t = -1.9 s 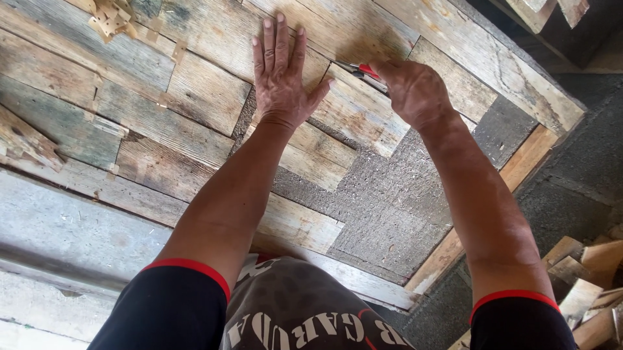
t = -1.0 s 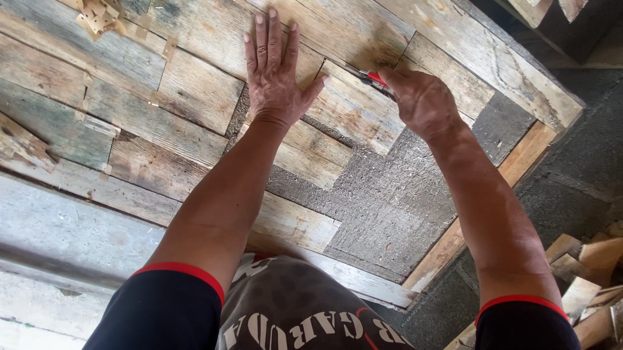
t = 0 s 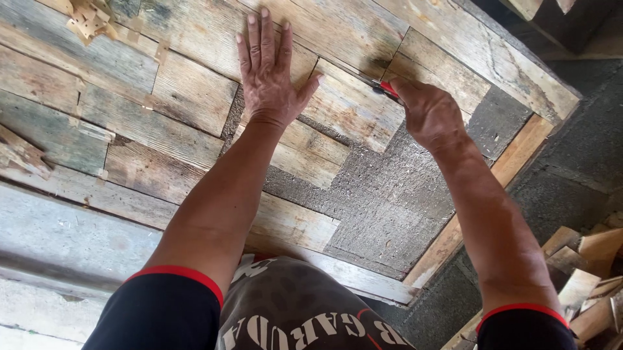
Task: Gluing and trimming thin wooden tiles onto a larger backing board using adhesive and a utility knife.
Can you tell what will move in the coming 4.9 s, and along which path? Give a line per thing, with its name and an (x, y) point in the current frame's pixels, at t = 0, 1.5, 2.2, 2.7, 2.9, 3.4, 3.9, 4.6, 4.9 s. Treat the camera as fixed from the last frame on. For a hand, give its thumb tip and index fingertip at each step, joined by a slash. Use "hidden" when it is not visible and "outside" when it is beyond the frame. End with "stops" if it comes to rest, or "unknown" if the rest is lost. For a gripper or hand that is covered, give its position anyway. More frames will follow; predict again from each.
red utility knife: (390, 89) (401, 188) stops
short pale wooden tile: (354, 107) (357, 108) (343, 126) (343, 126) (343, 126) (343, 126) (343, 126) (381, 126) (375, 111)
thin wood sliver: hidden hidden (355, 82) (342, 71) (340, 69) hidden hidden hidden hidden
left hand: (324, 67)/(283, 15) (319, 65)/(285, 20) (295, 53)/(287, 17) (292, 53)/(285, 18) (293, 53)/(287, 17) (295, 53)/(289, 17) (315, 62)/(293, 23) (305, 56)/(295, 20) (315, 61)/(294, 23)
right hand: (415, 90)/(394, 82) (383, 131)/(401, 96) (402, 129)/(403, 130) (362, 77)/(362, 80) (367, 84)/(365, 74) (448, 192)/(447, 195) (407, 162)/(425, 150) (414, 129)/(421, 125) (415, 120)/(423, 117)

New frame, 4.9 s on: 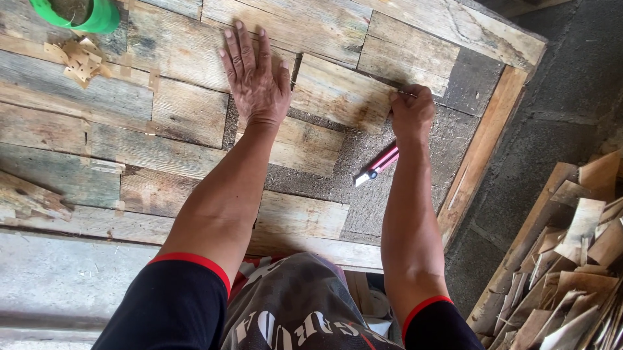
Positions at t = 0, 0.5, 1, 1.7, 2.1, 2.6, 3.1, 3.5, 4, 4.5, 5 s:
left hand: (284, 58)/(257, 26) (292, 62)/(255, 24) (297, 62)/(256, 23) (297, 62)/(257, 23) (297, 62)/(256, 24) (286, 57)/(243, 26) (253, 58)/(224, 25) (256, 87)/(209, 45) (257, 85)/(210, 46) stops
right hand: (395, 95)/(402, 89) (390, 91)/(402, 86) (389, 90)/(401, 87) (385, 99)/(387, 92) (382, 104)/(387, 91) (390, 107)/(398, 96) (327, 127)/(332, 113) (289, 116)/(294, 93) (278, 110)/(284, 83) (277, 111)/(283, 79) (278, 111)/(283, 78)

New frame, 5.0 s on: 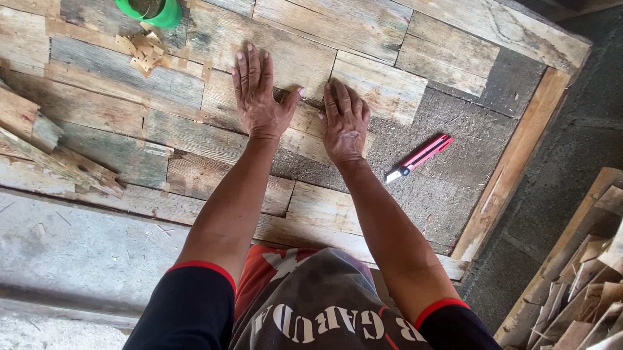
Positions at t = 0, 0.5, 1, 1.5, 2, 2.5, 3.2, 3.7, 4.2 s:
left hand: (304, 85)/(263, 49) (304, 85)/(263, 49) (303, 83)/(263, 48) (292, 78)/(261, 47) (305, 92)/(260, 49) (304, 91)/(259, 49) (308, 62)/(284, 24) (311, 60)/(291, 21) (311, 61)/(290, 22)

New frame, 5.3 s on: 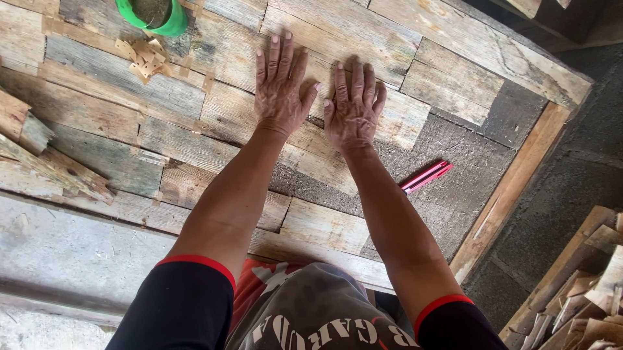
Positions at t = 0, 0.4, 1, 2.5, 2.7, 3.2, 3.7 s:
red utility knife: (422, 178) (422, 178) (422, 178) (418, 98) (420, 68) (432, 69) (340, 70)
left hand: (320, 78)/(303, 41) (321, 78)/(303, 41) (321, 80)/(302, 41) (320, 87)/(285, 41) (317, 82)/(279, 38) (271, 60)/(243, 31) (249, 16)/(238, 15)
right hand: (331, 97)/(340, 61) (329, 96)/(340, 63) (336, 97)/(354, 64) (415, 100)/(412, 105) (418, 70)/(437, 53) (458, 73)/(470, 71) (356, 81)/(347, 54)

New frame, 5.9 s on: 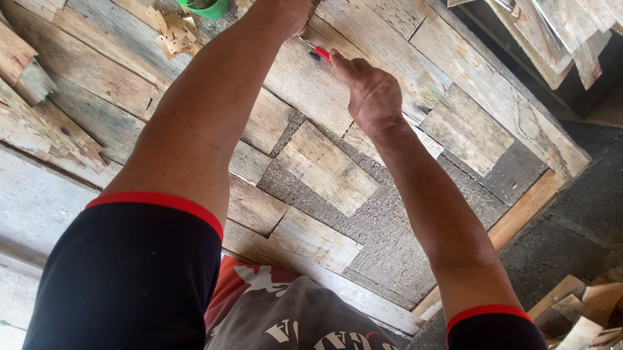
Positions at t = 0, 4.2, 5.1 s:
red utility knife: (326, 56) (390, 105) (410, 116)
right hand: (357, 81)/(335, 54) (415, 113)/(400, 100) (430, 125)/(417, 111)

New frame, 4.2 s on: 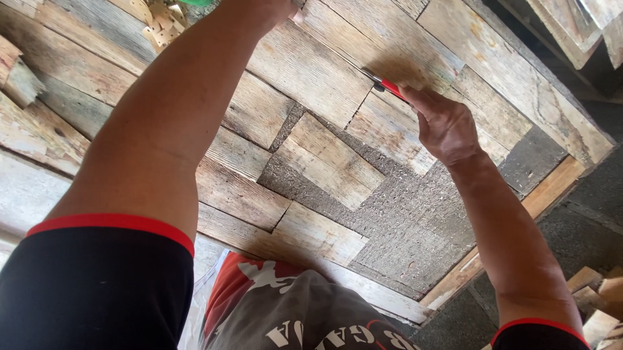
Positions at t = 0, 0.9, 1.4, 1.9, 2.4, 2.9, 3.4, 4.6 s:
red utility knife: (393, 89) (414, 101) (416, 165) (396, 228) stops
long wooden tile with dark stain: (297, 68) (297, 68) (297, 68) (297, 68) (297, 68) (297, 68) (297, 68) (309, 55)
long thin wood sliver: hidden hidden hidden hidden (345, 58) (347, 60) hidden (331, 246)
right hand: (420, 98)/(404, 84) (435, 109)/(422, 95) (425, 163)/(418, 168) (411, 209)/(411, 204) (376, 81)/(382, 80) (382, 84)/(386, 81) (370, 223)/(368, 227) (352, 121)/(365, 102)

